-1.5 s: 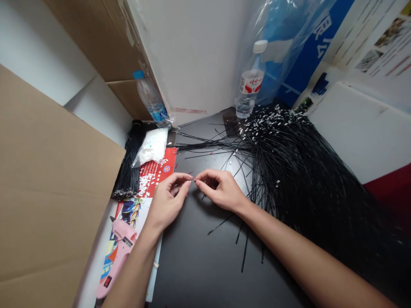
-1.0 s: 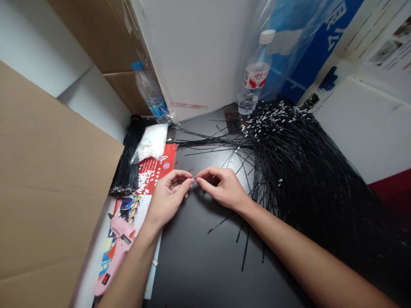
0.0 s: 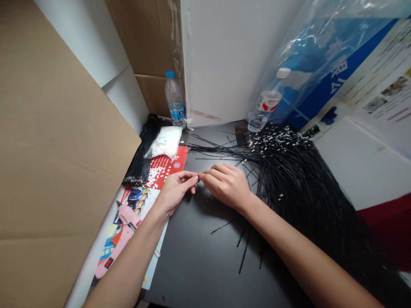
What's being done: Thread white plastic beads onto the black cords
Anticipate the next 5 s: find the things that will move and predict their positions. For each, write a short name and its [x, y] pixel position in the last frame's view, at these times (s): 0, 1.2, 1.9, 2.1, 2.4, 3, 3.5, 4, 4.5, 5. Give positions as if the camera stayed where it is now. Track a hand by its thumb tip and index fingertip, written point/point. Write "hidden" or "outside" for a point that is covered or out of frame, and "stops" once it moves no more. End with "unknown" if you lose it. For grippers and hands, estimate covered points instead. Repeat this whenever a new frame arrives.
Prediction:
thin black cord: [199, 175] [202, 174] [204, 174] [204, 173] [204, 174] [202, 177] [205, 175] [210, 171] [215, 158] [224, 166]
left hand: [204, 177]/[200, 177] [197, 170]/[195, 173] [200, 173]/[197, 172] [198, 173]/[196, 174] [200, 174]/[200, 168] [197, 177]/[195, 179] [198, 175]/[200, 175] [193, 174]/[197, 174] [186, 169]/[190, 166] [204, 173]/[207, 177]
right hand: [203, 177]/[202, 179] [211, 176]/[207, 177] [209, 177]/[208, 178] [210, 176]/[208, 178] [209, 177]/[207, 179] [208, 179]/[205, 176] [211, 177]/[210, 178] [217, 178]/[213, 164] [236, 154]/[227, 153] [250, 157]/[248, 151]

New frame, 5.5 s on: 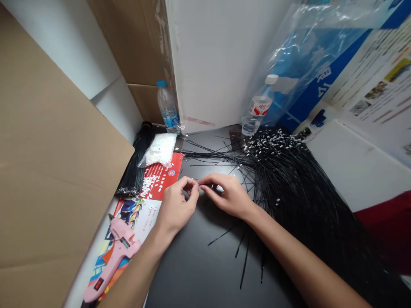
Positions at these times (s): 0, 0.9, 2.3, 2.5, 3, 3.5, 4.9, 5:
right hand: [203, 186]/[198, 187] [203, 186]/[200, 186] [208, 185]/[206, 188] [206, 186]/[205, 189] [206, 186]/[203, 189] [206, 188]/[201, 190] [204, 193]/[206, 194] [204, 193]/[206, 194]

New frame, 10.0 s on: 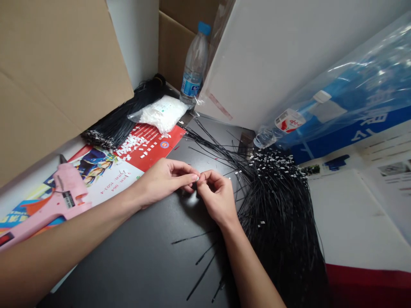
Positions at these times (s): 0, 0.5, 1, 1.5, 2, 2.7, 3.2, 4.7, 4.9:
thin black cord: [199, 177] [198, 177] [199, 180] [199, 179] [200, 179] [199, 179] [199, 177] [285, 173] hidden
small white plastic bead: [198, 177] [198, 176] [198, 178] [198, 178] [198, 177] [198, 178] [196, 180] [285, 166] hidden
left hand: [199, 177]/[201, 178] [199, 178]/[201, 178] [199, 182]/[203, 177] [201, 180]/[202, 178] [203, 180]/[202, 178] [203, 179]/[200, 176] [202, 177]/[199, 174] [191, 188]/[190, 183] [188, 180]/[188, 186]
right hand: [196, 181]/[198, 185] [195, 180]/[196, 185] [196, 179]/[198, 183] [195, 181]/[198, 184] [198, 180]/[198, 184] [197, 180]/[198, 184] [199, 179]/[197, 179] [287, 169]/[289, 169] [233, 172]/[232, 166]

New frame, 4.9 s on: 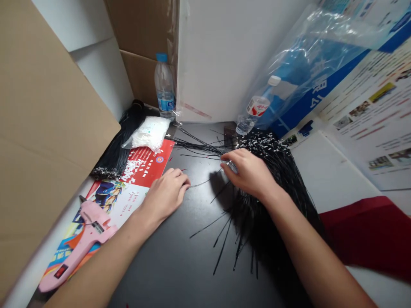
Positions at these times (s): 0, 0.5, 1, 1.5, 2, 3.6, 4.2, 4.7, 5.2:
thin black cord: [205, 181] [195, 177] [194, 179] [193, 179] [197, 181] [275, 112] [198, 181] stops
small white plastic bead: hidden hidden hidden hidden [196, 180] [188, 171] [195, 180] stops
left hand: [187, 183]/[189, 187] [193, 181]/[197, 179] [131, 170]/[144, 167] [145, 171]/[149, 174] [197, 181]/[194, 180] [191, 171]/[189, 170] [200, 180]/[196, 175] [203, 180]/[198, 181] [204, 181]/[198, 181]
right hand: [221, 164]/[220, 160] [192, 179]/[191, 188] [196, 174]/[193, 180] [195, 177]/[193, 184] [198, 182]/[191, 183] [278, 113]/[270, 117] [202, 183]/[202, 188] [202, 186]/[201, 191] [197, 185]/[195, 183]

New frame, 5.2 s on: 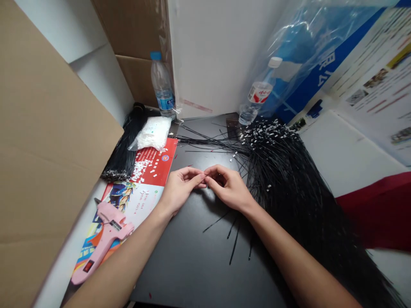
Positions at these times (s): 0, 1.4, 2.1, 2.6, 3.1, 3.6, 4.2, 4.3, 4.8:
left hand: [209, 174]/[204, 176] [208, 175]/[203, 174] [210, 178]/[207, 176] [210, 178]/[207, 175] [211, 181]/[208, 178] [209, 182]/[207, 180] [215, 180]/[207, 179] [213, 180]/[207, 178] [205, 170]/[198, 170]
right hand: [204, 179]/[201, 177] [206, 179]/[204, 180] [206, 179]/[204, 178] [207, 180]/[207, 181] [208, 184]/[210, 185] [207, 186]/[208, 186] [207, 183]/[207, 186] [207, 183]/[206, 185] [205, 185]/[206, 173]

